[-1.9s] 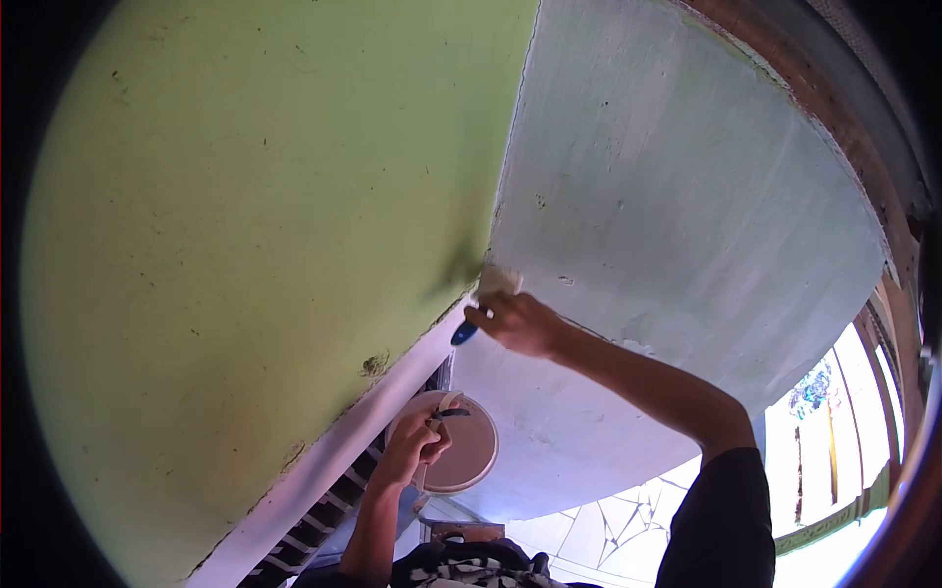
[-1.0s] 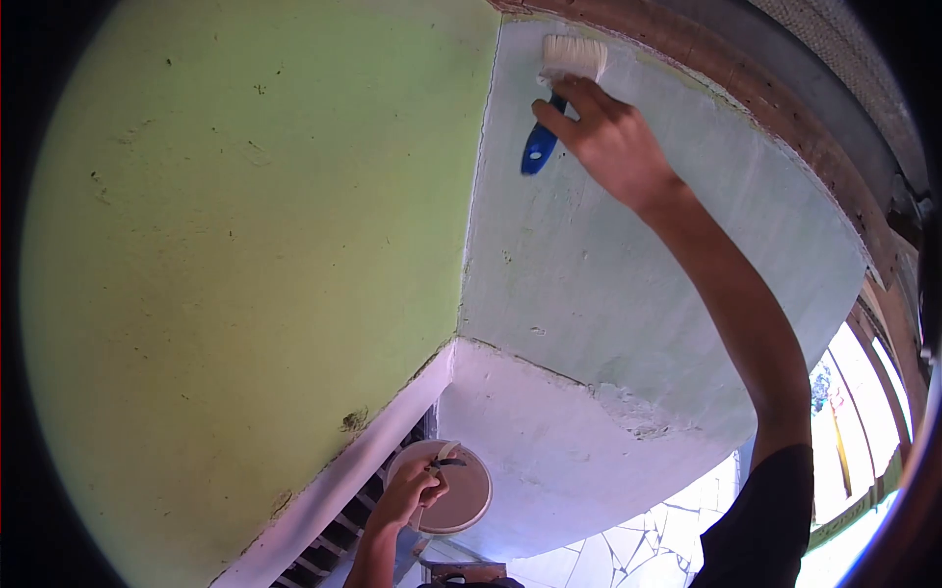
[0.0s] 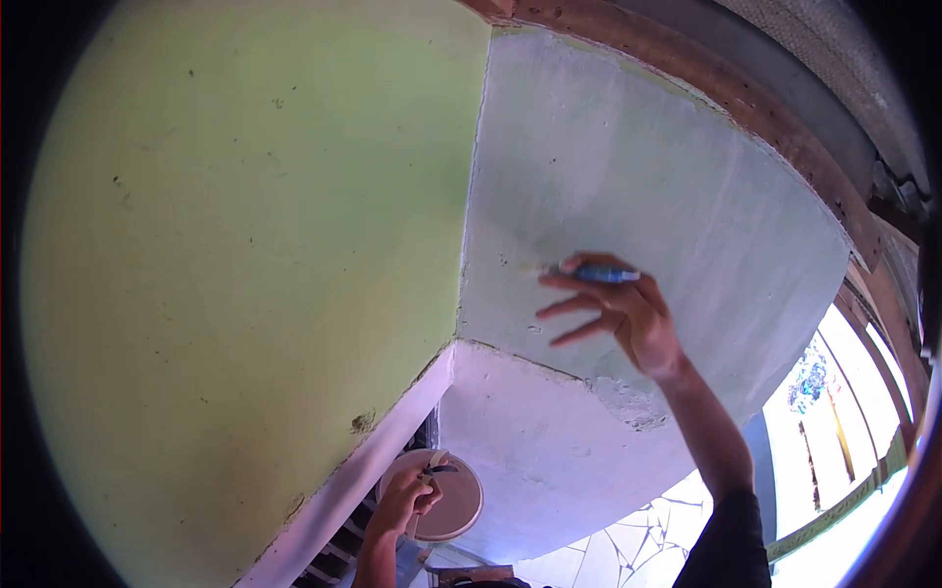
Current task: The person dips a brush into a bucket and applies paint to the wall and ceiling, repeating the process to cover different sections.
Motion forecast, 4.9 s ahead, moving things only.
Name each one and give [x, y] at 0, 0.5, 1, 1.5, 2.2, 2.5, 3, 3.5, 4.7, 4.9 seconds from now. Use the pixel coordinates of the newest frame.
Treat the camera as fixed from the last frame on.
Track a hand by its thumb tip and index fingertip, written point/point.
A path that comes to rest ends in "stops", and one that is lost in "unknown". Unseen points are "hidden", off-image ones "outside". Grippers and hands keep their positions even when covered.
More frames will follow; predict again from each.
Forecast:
wide paintbrush with blue handle: [577, 272] [610, 382] [813, 310] [827, 279] [828, 274] [836, 277] [760, 434] [863, 276] [847, 250] [834, 289]
white paint bucket with handle: [437, 497] [466, 502] [496, 492] [525, 497] [530, 487] [525, 487] [511, 486] [524, 487] stops
left hand: [426, 485]/[443, 462] [445, 484]/[463, 468] [470, 469]/[473, 479] [500, 465]/[504, 464] [506, 456]/[514, 458] [499, 459]/[511, 454] [486, 457]/[497, 462] [503, 459]/[497, 468] [492, 452]/[487, 464] [496, 454]/[493, 464]
right hand: [609, 271]/[567, 261] [624, 429]/[613, 405] [801, 358]/[820, 326] [811, 308]/[827, 286] [814, 308]/[831, 284] [823, 309]/[840, 287] [768, 452]/[761, 435] [867, 313]/[868, 296] [870, 273]/[870, 248] [836, 335]/[838, 302]

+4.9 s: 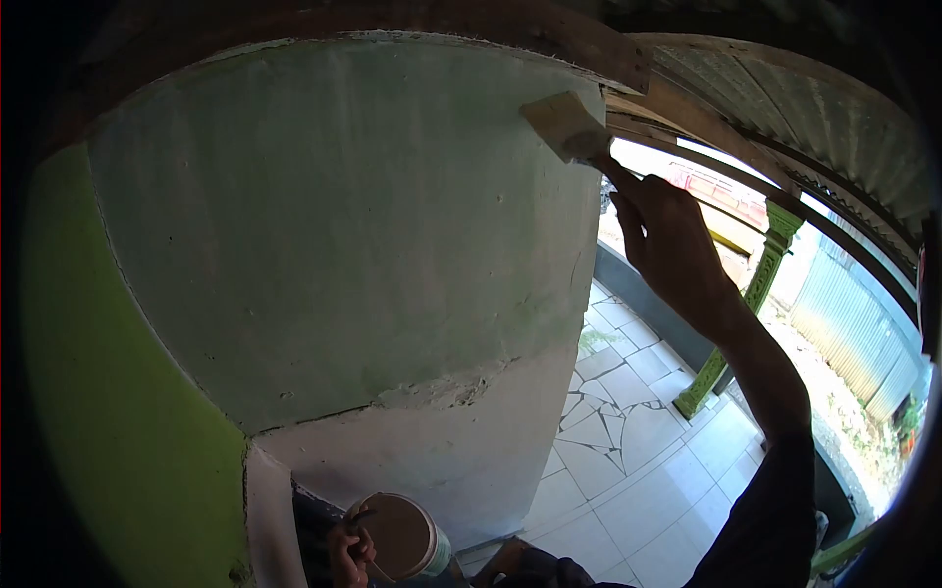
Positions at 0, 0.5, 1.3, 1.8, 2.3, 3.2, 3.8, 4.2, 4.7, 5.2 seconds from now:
wide paintbrush with blue handle: [586, 146] [588, 346] [575, 378] [500, 433] [418, 503] [400, 515] [389, 521] [390, 487] [182, 341] [77, 227]
white paint bucket with handle: [397, 538] [394, 539] [392, 546] [376, 545] [353, 540] [363, 554] [339, 557] [337, 564] [338, 581] [339, 587]
left hand: [353, 529]/[360, 538] [355, 530]/[361, 541] [356, 535]/[360, 547] [344, 537]/[348, 551] [317, 536]/[328, 503] [336, 543]/[348, 505] [319, 548]/[328, 513] [318, 559]/[319, 527] [315, 576]/[321, 545] [317, 584]/[319, 553]
right hand: [622, 199]/[602, 157] [614, 359]/[598, 352] [598, 411]/[581, 378] [527, 464]/[527, 448] [459, 500]/[442, 489] [375, 529]/[368, 527] [421, 511]/[416, 498] [429, 489]/[429, 481] [219, 387]/[211, 370] [88, 254]/[78, 255]

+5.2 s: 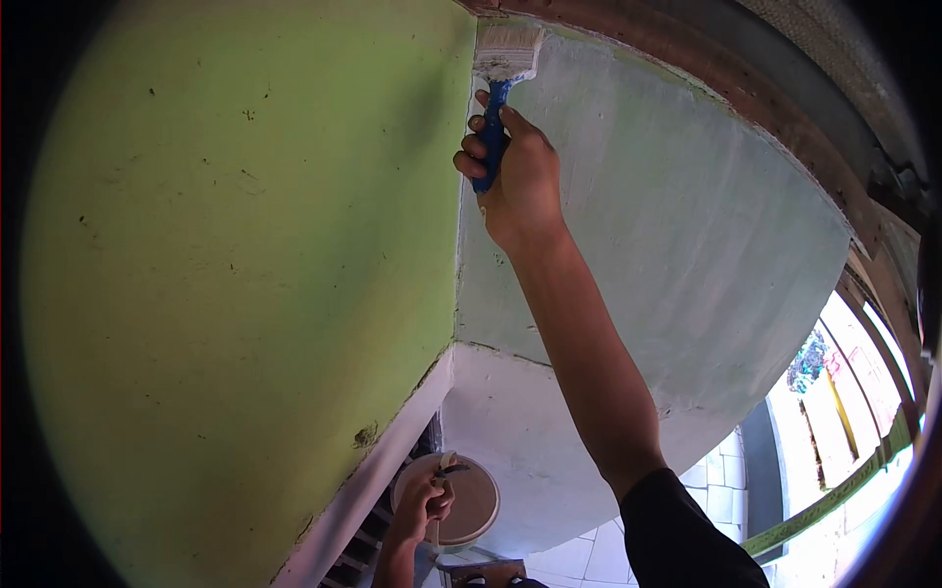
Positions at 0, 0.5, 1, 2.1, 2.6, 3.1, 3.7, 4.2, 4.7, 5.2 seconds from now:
wide paintbrush with blue handle: [500, 81] [512, 74] [573, 88] [755, 185] [825, 277] [813, 258] [643, 117] [528, 43] [572, 55] [566, 69]
white paint bucket with handle: [450, 501] [443, 501] [455, 499] [511, 491] [531, 484] [531, 490] [495, 490] [464, 492] [475, 490] [472, 494]
left hand: [438, 488]/[456, 465] [433, 488]/[450, 465] [438, 487]/[457, 465] [495, 474]/[512, 453] [514, 466]/[530, 448] [516, 469]/[532, 450] [485, 473]/[502, 453] [454, 477]/[470, 453] [465, 474]/[481, 452] [465, 476]/[483, 453]
right hand: [506, 109]/[477, 100] [511, 104]/[489, 92] [566, 116]/[547, 97] [751, 218]/[738, 193] [814, 305]/[804, 276] [798, 303]/[817, 273] [688, 148]/[675, 126] [591, 55]/[557, 43] [626, 71]/[621, 73] [630, 97]/[607, 73]

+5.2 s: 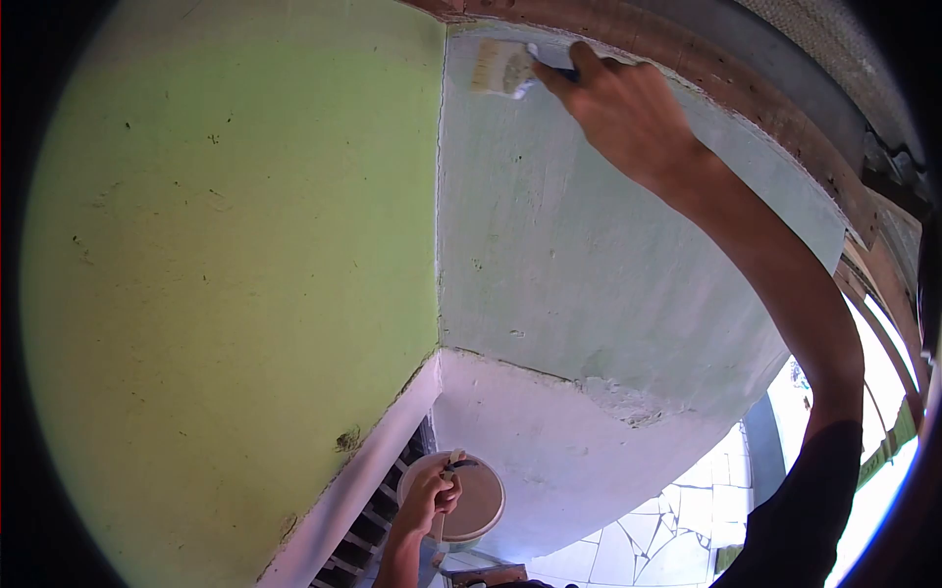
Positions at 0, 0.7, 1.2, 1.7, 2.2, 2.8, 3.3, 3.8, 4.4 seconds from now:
wide paintbrush with blue handle: [524, 71] [728, 140] [828, 230] [867, 290] [679, 171] [727, 148] [860, 282] [811, 251] [512, 62]
white paint bucket with handle: [455, 498] [489, 485] [489, 495] [475, 491] [463, 491] [490, 483] [495, 484] [456, 487] [435, 490]
left hand: [447, 480]/[466, 458] [468, 467]/[488, 446] [465, 469]/[487, 455] [450, 468]/[472, 453] [444, 475]/[466, 454] [473, 463]/[493, 444] [471, 462]/[493, 447] [440, 467]/[461, 450] [415, 478]/[435, 452]
right hand: [592, 93]/[567, 71] [784, 177]/[753, 144] [855, 267]/[844, 241] [879, 333]/[879, 313] [730, 223]/[705, 182] [766, 214]/[745, 166] [864, 330]/[873, 312] [832, 300]/[832, 266] [583, 86]/[538, 61]

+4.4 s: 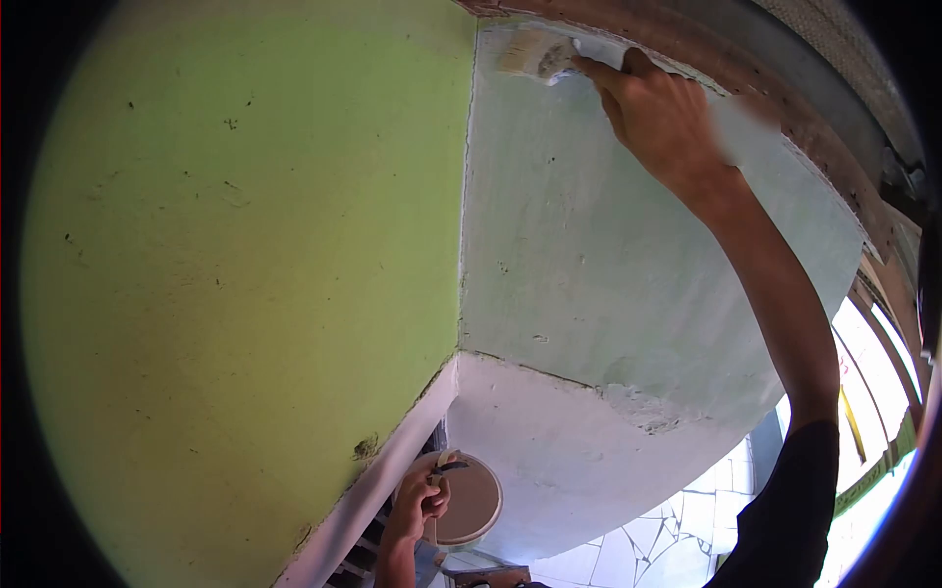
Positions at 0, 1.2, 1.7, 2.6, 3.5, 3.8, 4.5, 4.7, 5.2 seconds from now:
wide paintbrush with blue handle: [556, 59] [522, 49] [564, 54] [788, 180] [807, 422] [601, 501] [554, 494] [529, 500] [527, 499]
white paint bucket with handle: [455, 498] [456, 506] [456, 504] [527, 489] [519, 499] [517, 490] [498, 500] stops
left hand: [435, 487]/[454, 460] [442, 495]/[461, 468] [444, 493]/[461, 466] [499, 469]/[520, 451] [493, 482]/[512, 460] [496, 483]/[512, 451] [489, 490]/[504, 458] [491, 491]/[506, 463] [497, 493]/[514, 465]
right hand: [628, 89]/[584, 60] [569, 57]/[563, 48] [617, 86]/[619, 78] [818, 213]/[804, 188] [810, 456]/[817, 432] [635, 510]/[625, 514] [590, 509]/[584, 495] [570, 507]/[558, 496] [492, 494]/[473, 483]

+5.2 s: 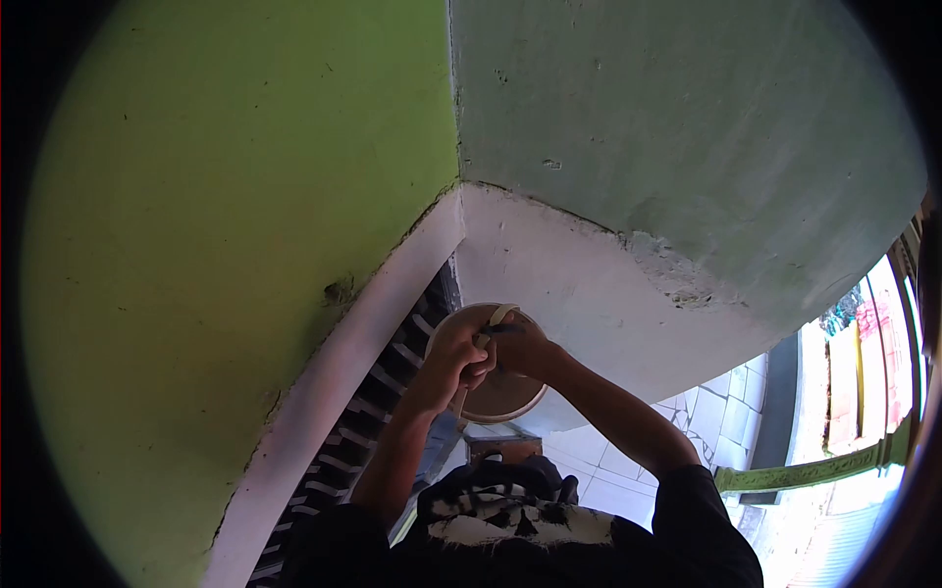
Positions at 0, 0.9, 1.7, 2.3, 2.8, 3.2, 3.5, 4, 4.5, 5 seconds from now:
wide paintbrush with blue handle: [525, 364] [524, 363] [522, 359] [525, 355] [507, 362] [541, 295] [608, 25] outside [521, 93] outside
white paint bucket with handle: [490, 367] [469, 371] [469, 364] [448, 359] [447, 363] [440, 364] [438, 367] [430, 363] [422, 369] [432, 363]
left hand: [481, 351]/[508, 318] [459, 349]/[488, 333] [452, 340]/[483, 321] [432, 336]/[465, 312] [437, 343]/[469, 322] [421, 348]/[452, 317] [428, 347]/[456, 318] [415, 347]/[446, 317] [411, 352]/[439, 323] [418, 348]/[444, 316]
right hand: [496, 354]/[477, 339] [571, 378]/[570, 360] [557, 375]/[554, 365] [565, 363]/[560, 360] [537, 370]/[539, 353] [558, 298]/[556, 287] [641, 8]/outside outside [536, 116]/[520, 110] outside

